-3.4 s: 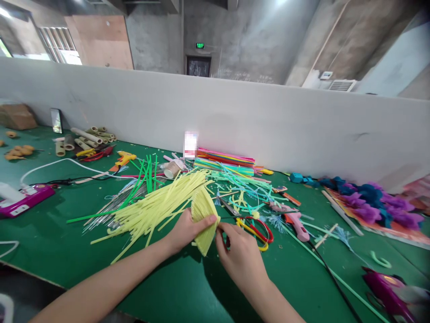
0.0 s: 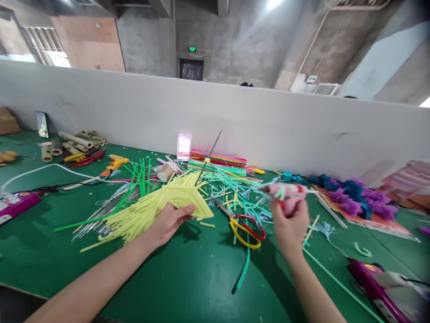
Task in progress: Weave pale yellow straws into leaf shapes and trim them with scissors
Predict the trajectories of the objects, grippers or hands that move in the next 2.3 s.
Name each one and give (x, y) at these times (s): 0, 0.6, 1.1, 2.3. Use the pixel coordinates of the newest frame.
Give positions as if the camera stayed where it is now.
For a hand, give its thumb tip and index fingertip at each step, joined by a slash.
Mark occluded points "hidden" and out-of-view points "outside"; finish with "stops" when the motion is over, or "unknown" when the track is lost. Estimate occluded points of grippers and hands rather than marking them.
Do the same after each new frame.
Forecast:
pink hot glue gun: (290, 193) (251, 206) stops
right hand: (272, 198)/(281, 200) (240, 212)/(250, 220) (240, 213)/(250, 224) (241, 213)/(250, 225)

